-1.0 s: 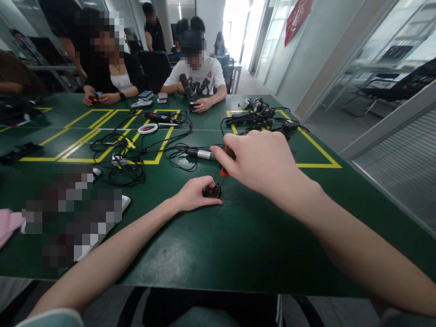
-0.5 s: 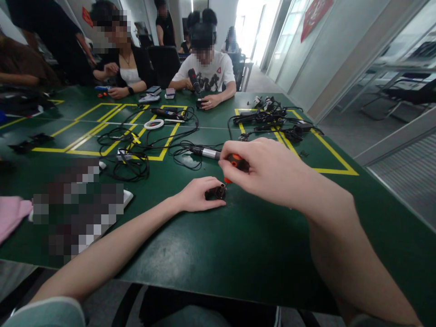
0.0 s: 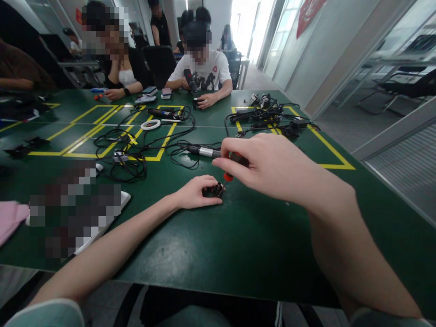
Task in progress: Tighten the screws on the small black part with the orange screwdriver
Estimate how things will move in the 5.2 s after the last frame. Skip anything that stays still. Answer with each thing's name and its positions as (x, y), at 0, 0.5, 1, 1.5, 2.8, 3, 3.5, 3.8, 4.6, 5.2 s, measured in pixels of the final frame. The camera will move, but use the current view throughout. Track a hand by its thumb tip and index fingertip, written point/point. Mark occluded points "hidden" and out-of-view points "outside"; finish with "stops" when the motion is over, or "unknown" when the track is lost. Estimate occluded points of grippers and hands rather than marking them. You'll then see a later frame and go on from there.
right hand: (218, 161)/(229, 167) (220, 159)/(225, 164) (222, 166)/(222, 164) (217, 165)/(220, 161) (212, 161)/(223, 163) (220, 163)/(221, 163) (222, 170)/(219, 165) (219, 162)/(223, 165) (217, 160)/(220, 165) (215, 164)/(219, 163)

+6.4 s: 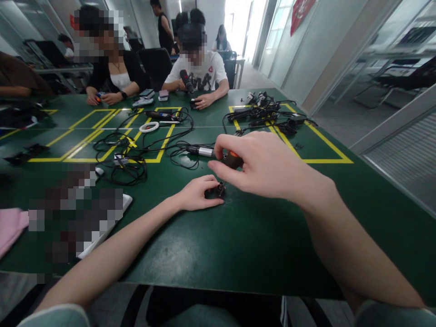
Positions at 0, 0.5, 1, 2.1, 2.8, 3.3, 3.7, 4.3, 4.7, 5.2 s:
right hand: (213, 163)/(222, 163) (208, 160)/(223, 165) (214, 157)/(224, 166) (211, 162)/(223, 166) (221, 163)/(218, 161) (220, 160)/(218, 163) (197, 158)/(213, 162) (223, 145)/(235, 167) (220, 128)/(230, 167) (211, 134)/(225, 165)

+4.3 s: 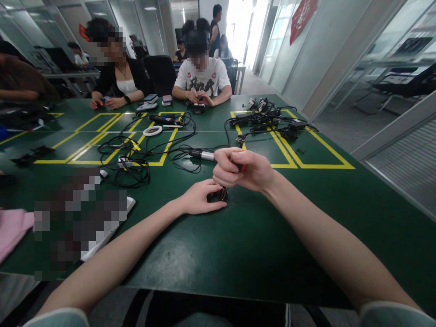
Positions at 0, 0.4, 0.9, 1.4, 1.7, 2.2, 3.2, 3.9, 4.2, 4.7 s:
left hand: (226, 206)/(225, 198) (226, 205)/(224, 198) (226, 205)/(224, 198) (226, 205)/(223, 198) (225, 205)/(223, 199) (216, 204)/(224, 199) (220, 205)/(226, 195) stops
right hand: (228, 150)/(238, 171) (224, 133)/(234, 171) (215, 139)/(229, 169) (220, 138)/(230, 163) (221, 134)/(229, 166) (218, 132)/(232, 166) (218, 135)/(229, 160) (220, 141)/(226, 159) (219, 130)/(231, 169) (218, 132)/(224, 167)

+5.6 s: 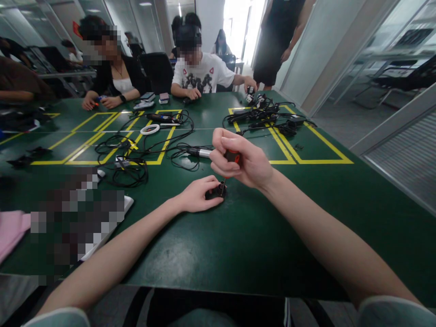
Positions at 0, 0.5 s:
right hand: (213, 135)/(225, 153) (215, 120)/(223, 157)

